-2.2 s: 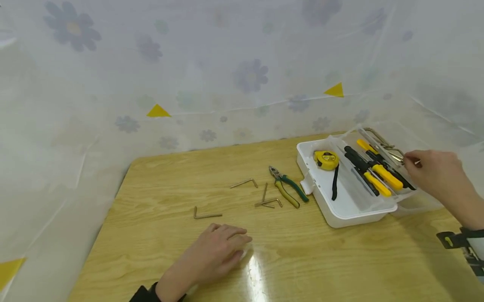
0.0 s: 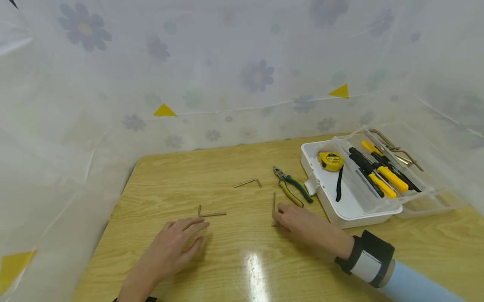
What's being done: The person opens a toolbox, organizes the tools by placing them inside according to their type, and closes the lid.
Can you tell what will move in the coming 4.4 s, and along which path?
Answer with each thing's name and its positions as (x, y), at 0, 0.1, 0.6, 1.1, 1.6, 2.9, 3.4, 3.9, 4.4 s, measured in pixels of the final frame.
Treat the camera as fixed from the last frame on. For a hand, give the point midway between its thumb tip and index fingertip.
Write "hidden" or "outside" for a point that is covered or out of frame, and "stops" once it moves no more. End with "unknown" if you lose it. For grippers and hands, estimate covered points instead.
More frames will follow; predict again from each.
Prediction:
small brass hex key: hidden hidden (280, 217) (288, 216) (289, 215) (413, 168) (404, 160) hidden hidden
left hand: (208, 233) (208, 233) (209, 233) (210, 233) (209, 233) (261, 255) (257, 254) (254, 253) (238, 245)
right hand: (282, 225) (281, 223) (281, 220) (298, 219) (308, 222) (431, 180) (421, 171) (421, 169) (397, 167)

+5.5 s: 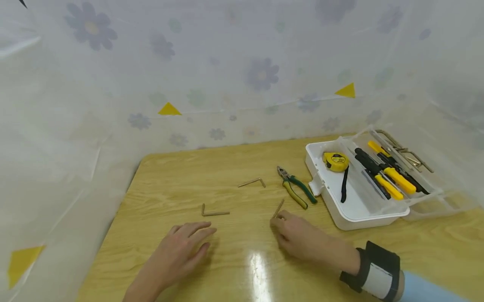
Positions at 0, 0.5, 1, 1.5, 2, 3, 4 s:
small brass hex key: (278, 211) (271, 230) (281, 229) (283, 234) (330, 191) (422, 166) hidden
left hand: (214, 238) (214, 238) (215, 237) (214, 239) (233, 243) (256, 253) unknown
right hand: (274, 229) (290, 236) (298, 228) (304, 241) (350, 208) (436, 180) unknown

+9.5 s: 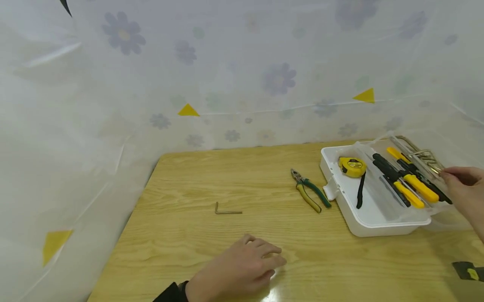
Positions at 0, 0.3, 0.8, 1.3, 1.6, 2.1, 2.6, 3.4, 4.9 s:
brass hex key: (226, 212) (226, 212) (226, 212) (226, 212) (226, 212) (226, 212) (226, 213) (233, 213) (273, 222)
left hand: (281, 267) (283, 269) (282, 268) (264, 255) (232, 239) (199, 235) stops
right hand: (450, 172) (450, 174) (451, 169) (415, 170) (363, 177) (290, 203) (236, 229) (240, 226) (288, 225)

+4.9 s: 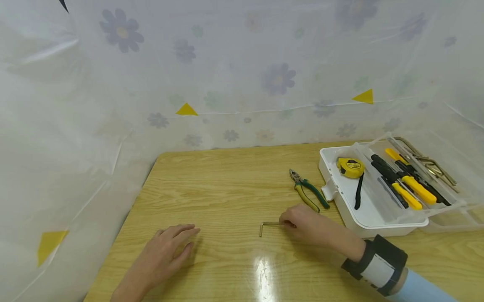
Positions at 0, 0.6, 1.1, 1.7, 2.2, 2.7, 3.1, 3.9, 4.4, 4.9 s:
brass hex key: (271, 223) (272, 223) (299, 212) (370, 174) (429, 171) (435, 171) hidden hidden hidden hidden
pliers with green and yellow handles: (306, 189) (306, 189) (306, 189) (306, 189) (306, 189) (306, 189) (306, 189) (306, 189) (307, 189) (308, 199)
left hand: (198, 238) (199, 239) (201, 237) (231, 244) (258, 261) (252, 260) (250, 259) (220, 243) stops
right hand: (286, 226) (287, 227) (316, 223) (391, 190) (455, 183) (452, 179) (456, 172) (315, 211) (310, 221) unknown

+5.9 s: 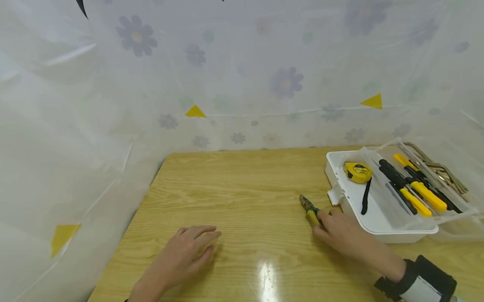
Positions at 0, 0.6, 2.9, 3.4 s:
pliers with green and yellow handles: (315, 216) (317, 200) hidden hidden
left hand: (219, 242) (219, 239) (283, 261) unknown
right hand: (319, 227) (323, 211) unknown

